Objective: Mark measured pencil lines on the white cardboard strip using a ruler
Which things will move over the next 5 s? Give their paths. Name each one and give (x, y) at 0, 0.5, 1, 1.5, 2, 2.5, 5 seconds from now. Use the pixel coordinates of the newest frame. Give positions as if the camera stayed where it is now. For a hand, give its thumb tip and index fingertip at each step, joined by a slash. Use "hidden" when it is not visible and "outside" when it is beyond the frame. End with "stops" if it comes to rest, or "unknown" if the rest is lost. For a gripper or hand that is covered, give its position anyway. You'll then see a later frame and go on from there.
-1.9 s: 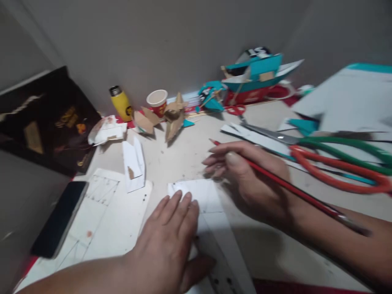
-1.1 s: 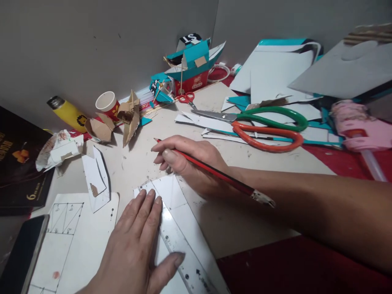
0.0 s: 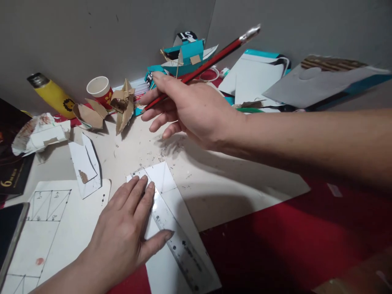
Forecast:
red pencil: (199, 70) (212, 141) (209, 154) (210, 148) (209, 149) (206, 152) (199, 149)
clear plastic ruler: (168, 230) (169, 226) (165, 219) (164, 219) (163, 218) (164, 219) (163, 223)
left hand: (168, 232)/(155, 187) (168, 227)/(155, 186) (167, 228)/(154, 185) (167, 228)/(154, 186) (168, 229)/(154, 186) (167, 229)/(154, 186) (173, 240)/(153, 189)
right hand: (145, 65)/(142, 104) (174, 134)/(159, 153) (169, 160)/(163, 159) (169, 153)/(169, 155) (171, 151)/(171, 152) (168, 160)/(170, 159) (166, 154)/(171, 153)

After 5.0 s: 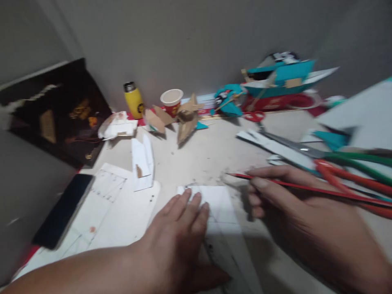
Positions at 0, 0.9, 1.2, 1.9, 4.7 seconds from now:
red pencil: (309, 189) (319, 171) (311, 175) (307, 175) hidden
clear plastic ruler: (214, 253) (216, 250) (217, 251) (216, 250) (214, 242)
left hand: (225, 282)/(207, 208) (211, 262)/(210, 207) (213, 262)/(210, 205) (212, 264)/(209, 205) outside/(217, 212)
right hand: (246, 177)/(246, 177) (253, 167)/(248, 178) (243, 173)/(242, 180) (240, 175)/(239, 179) unknown

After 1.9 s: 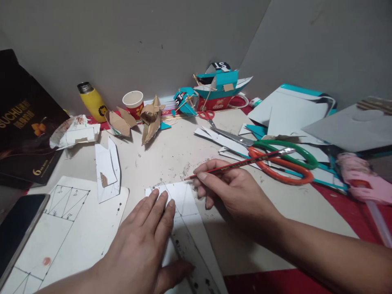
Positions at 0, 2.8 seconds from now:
left hand: (181, 260)/(174, 204) (194, 287)/(181, 209)

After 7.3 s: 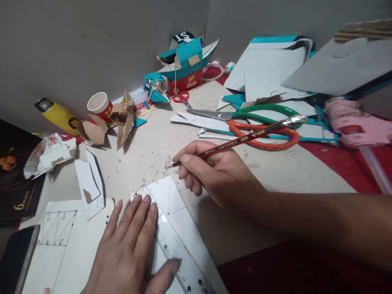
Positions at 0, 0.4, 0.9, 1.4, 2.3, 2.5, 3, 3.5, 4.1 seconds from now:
red pencil: (234, 142) (233, 144) (229, 145) (229, 159) (230, 165) (215, 174) (195, 184) (192, 185) (191, 186)
left hand: (164, 251)/(157, 210) (165, 248)/(160, 206) (166, 246)/(160, 204) (167, 249)/(159, 205) (167, 248)/(159, 204) (170, 249)/(158, 203) stops
right hand: (179, 155)/(178, 164) (177, 157)/(177, 166) (176, 162)/(175, 169) (176, 164)/(168, 174) (176, 169)/(168, 180) (173, 183)/(163, 187) (162, 189)/(158, 195) (159, 191)/(154, 196) (159, 191)/(156, 197)

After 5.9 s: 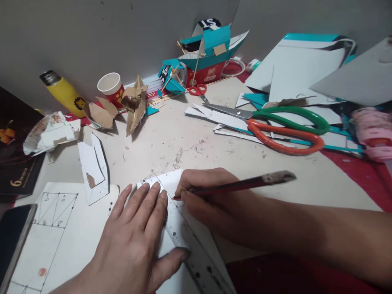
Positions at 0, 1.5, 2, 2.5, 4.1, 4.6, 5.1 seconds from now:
red pencil: (232, 187) (254, 186) (236, 188) (256, 169) (219, 203) (243, 199) (271, 166)
clear plastic ruler: (181, 237) (178, 254) (174, 283) (151, 206) (134, 204) (144, 194) (162, 181)
left hand: (182, 245)/(169, 196) (174, 268)/(179, 221) (167, 265)/(161, 282) (132, 217)/(136, 231) (92, 174)/(95, 180) (93, 175)/(84, 165) (120, 183)/(119, 189)
right hand: (185, 194)/(190, 210) (190, 162)/(180, 157) (190, 163)/(183, 146) (202, 139)/(189, 145) (175, 231)/(188, 219) (182, 185)/(187, 184) (200, 138)/(202, 139)

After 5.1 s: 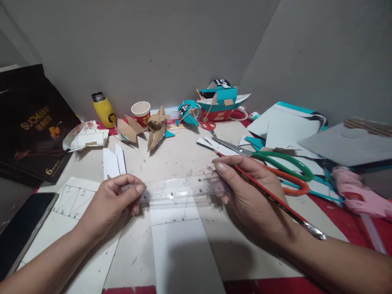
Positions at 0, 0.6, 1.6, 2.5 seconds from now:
red pencil: (266, 193) (264, 184) (246, 204) (277, 203)
clear plastic ruler: (181, 190) (181, 193) (182, 213) (182, 192)
left hand: (146, 186)/(142, 190) (152, 194)/(151, 209) (176, 233)/(170, 248) (154, 196)/(158, 214)
right hand: (215, 163)/(216, 164) (215, 160)/(210, 155) (197, 195)/(187, 185) (214, 173)/(214, 182)

